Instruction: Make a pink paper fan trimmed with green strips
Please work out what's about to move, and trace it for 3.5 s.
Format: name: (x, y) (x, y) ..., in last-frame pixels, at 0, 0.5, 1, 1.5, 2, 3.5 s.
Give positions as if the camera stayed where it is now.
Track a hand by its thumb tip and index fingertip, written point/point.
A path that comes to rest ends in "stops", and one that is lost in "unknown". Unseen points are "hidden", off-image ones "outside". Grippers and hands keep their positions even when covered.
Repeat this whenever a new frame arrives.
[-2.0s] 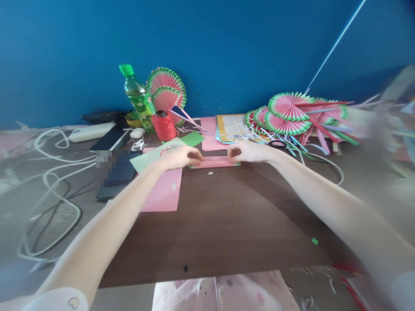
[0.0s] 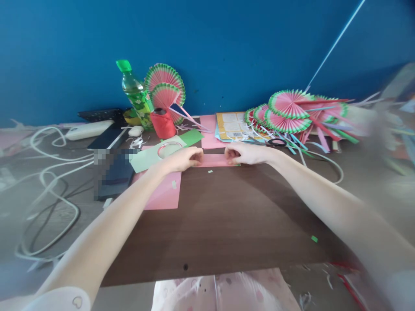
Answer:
left hand: (200, 165)/(199, 164) (200, 164)/(200, 165) (196, 154)/(198, 154) (193, 159)/(198, 158) (193, 159)/(196, 159) (201, 161)/(204, 161)
right hand: (228, 164)/(229, 161) (227, 164)/(226, 164) (230, 149)/(224, 154) (229, 156)/(224, 158) (236, 156)/(227, 159) (231, 160)/(227, 163)

